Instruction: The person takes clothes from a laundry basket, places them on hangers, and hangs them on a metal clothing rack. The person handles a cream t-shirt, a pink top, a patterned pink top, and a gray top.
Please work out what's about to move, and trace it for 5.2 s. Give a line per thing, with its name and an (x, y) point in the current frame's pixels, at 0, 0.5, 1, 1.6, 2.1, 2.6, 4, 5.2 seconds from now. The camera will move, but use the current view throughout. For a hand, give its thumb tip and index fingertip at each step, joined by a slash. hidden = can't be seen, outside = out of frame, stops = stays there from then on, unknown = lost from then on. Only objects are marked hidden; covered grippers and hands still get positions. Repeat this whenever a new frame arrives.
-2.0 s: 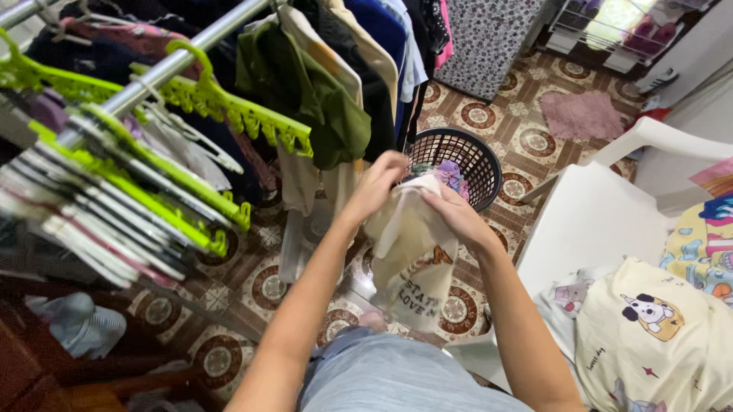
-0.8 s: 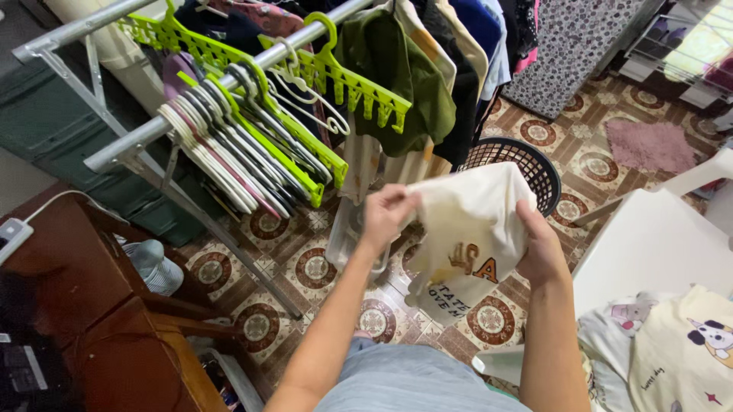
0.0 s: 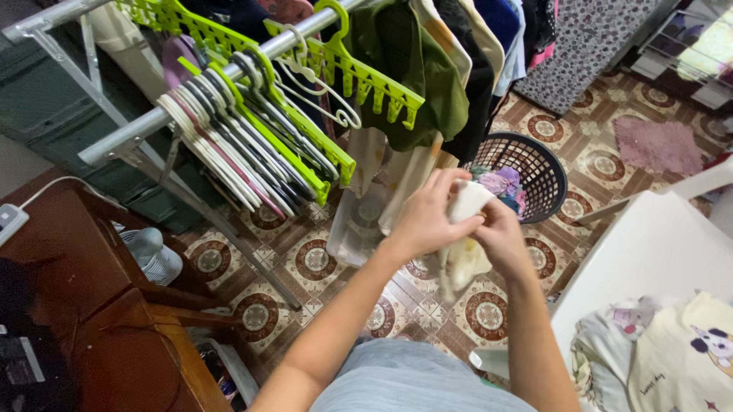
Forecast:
cream printed t-shirt: (464, 238) (430, 225) (408, 238) (353, 246) (354, 258) (400, 219) (436, 232) (445, 231)
white plastic hanger: (315, 86) (315, 86) (315, 86) (304, 76) (326, 85) (478, 225) (489, 213) (466, 199)
left hand: (473, 221)/(464, 179) (408, 177)/(406, 162) (369, 215)/(381, 199) (361, 234)/(363, 224) (349, 231)/(350, 232) (392, 197)/(399, 190) (434, 200)/(442, 193) (420, 192)/(419, 187)
right hand: (459, 224)/(458, 197) (444, 235)/(447, 235) (420, 222)/(432, 225) (314, 94)/(328, 83) (347, 95)/(354, 91) (507, 236)/(512, 228) (477, 244)/(472, 244) (513, 213)/(509, 217)

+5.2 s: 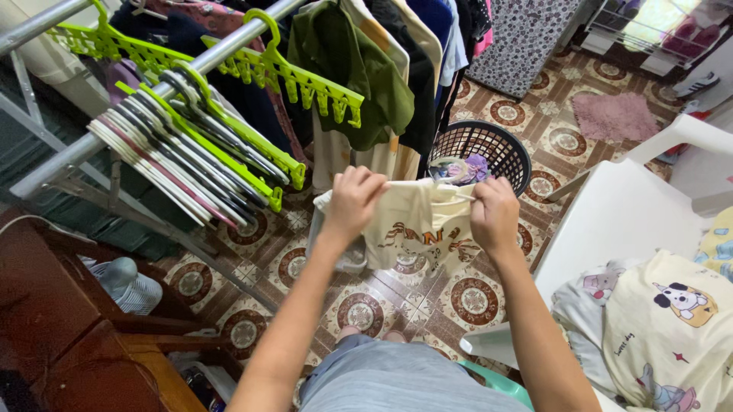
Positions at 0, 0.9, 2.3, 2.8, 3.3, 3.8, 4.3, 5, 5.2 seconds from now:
cream printed t-shirt: (415, 223) (443, 209) (360, 114) (326, 85) (337, 85) stops
white plastic hanger: (429, 189) (462, 160) (346, 36) (311, 9) (318, 13) stops
lime green clip hanger: (284, 71) (284, 71) (270, 72) (256, 51) (280, 72) stops
left hand: (387, 187)/(386, 182) (387, 143)/(388, 149) (327, 122)/(334, 111) (323, 118)/(331, 103) (373, 91)/(382, 79) (472, 121)/(485, 116) (459, 183)/(465, 186) (432, 214)/(436, 214) (431, 217)/(435, 218)
right hand: (480, 198)/(477, 202) (539, 179)/(547, 156) (405, 68)/(403, 77) (356, 37)/(355, 49) (384, 45)/(373, 55) (516, 113)/(504, 119) (500, 195)/(499, 201) (467, 223)/(471, 224) (462, 220)/(469, 227)

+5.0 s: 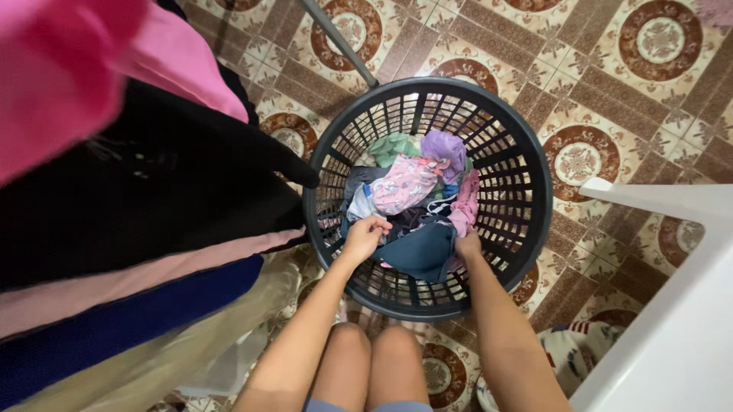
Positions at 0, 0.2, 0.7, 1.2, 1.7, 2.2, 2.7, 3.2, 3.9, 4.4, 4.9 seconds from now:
pink strappy top: (464, 208) (463, 212) (447, 290) hidden hidden hidden hidden hidden hidden hidden hidden
left hand: (382, 228)/(391, 226) (382, 231)/(390, 230) (387, 251)/(396, 250) (384, 312)/(346, 260) outside unknown
right hand: (453, 227)/(464, 219) (441, 229)/(456, 234) (479, 223)/(453, 238) (525, 315)/(478, 266) unknown

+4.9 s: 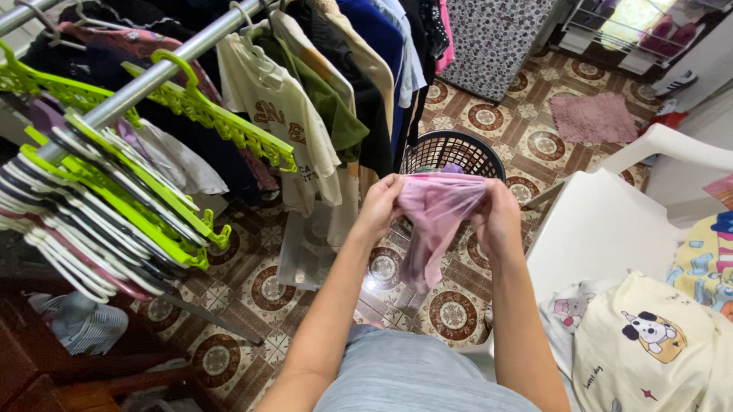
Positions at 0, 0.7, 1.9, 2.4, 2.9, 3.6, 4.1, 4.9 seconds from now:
pink strappy top: (435, 217) (424, 232) (397, 224) (384, 227) (381, 221) (396, 224) (420, 206) (395, 221)
left hand: (404, 175)/(413, 181) (399, 193)/(403, 189) (379, 200)/(383, 201) (365, 194)/(362, 186) (375, 199)/(386, 186) (333, 219)/(319, 222) (415, 230)/(407, 228) (333, 188)/(344, 174)
right hand: (484, 181)/(477, 187) (450, 220)/(455, 209) (412, 215)/(424, 205) (400, 219)/(394, 188) (415, 193)/(413, 196) (466, 154)/(443, 159) (448, 164)/(426, 171) (478, 157)/(465, 143)

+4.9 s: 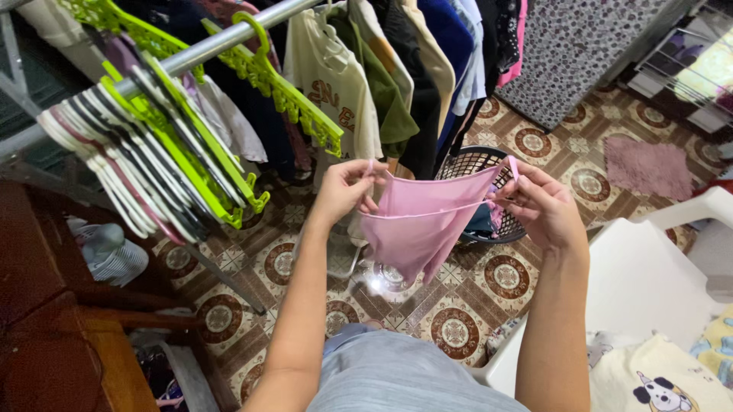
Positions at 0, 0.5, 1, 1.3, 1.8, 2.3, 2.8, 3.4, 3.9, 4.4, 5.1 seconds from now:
pink strappy top: (421, 223) (398, 230) (347, 251) (288, 289) (261, 289) (297, 277) (322, 272) (341, 272) (347, 275) (336, 261) (352, 238)
white plastic hanger: hidden hidden hidden hidden (236, 98) (245, 88) (401, 193) (425, 234) (427, 206) (420, 198) (369, 160)
left hand: (368, 178)/(382, 166) (336, 181)/(348, 182) (329, 204)/(345, 186) (310, 222)/(324, 218) (286, 227)/(301, 224) (304, 223)/(317, 219) (344, 208)/(348, 209) (367, 218)/(375, 216) (366, 210)/(374, 210) (348, 203)/(360, 203) (305, 182)/(317, 181)
right hand: (522, 178)/(511, 161) (458, 191)/(468, 139) (389, 192)/(388, 177) (265, 130)/(269, 134) (242, 107)/(259, 101) (263, 96)/(279, 90) (442, 213)/(441, 213) (459, 250)/(451, 250) (489, 240)/(487, 231) (357, 243)/(347, 246) (441, 195)/(442, 194)

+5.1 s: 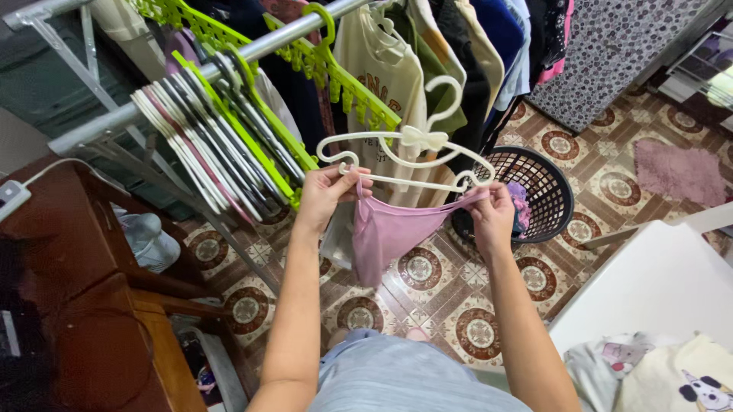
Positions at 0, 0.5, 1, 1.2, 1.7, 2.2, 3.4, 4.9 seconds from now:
pink strappy top: (395, 229) (423, 236) (410, 227) (423, 227) (439, 221) (371, 169) (368, 157) hidden
white plastic hanger: (415, 152) (424, 148) (447, 127) (479, 131) (453, 133) (373, 62) (358, 61) hidden
lime green clip hanger: (332, 71) (332, 71) (332, 71) (332, 71) (304, 59) (281, 71) (284, 73) hidden
left hand: (356, 172)/(366, 171) (365, 169)/(375, 171) (376, 144)/(384, 150) (381, 123)/(382, 143) (355, 115)/(313, 89) (326, 133)/(296, 105) (329, 143)/(296, 111) (464, 217)/(466, 219)
right hand: (482, 189)/(482, 188) (477, 184)/(472, 173) (508, 166)/(484, 160) (539, 169)/(513, 168) (495, 174)/(479, 175) (410, 104)/(394, 104) (374, 97)/(363, 87) (500, 216)/(497, 214)

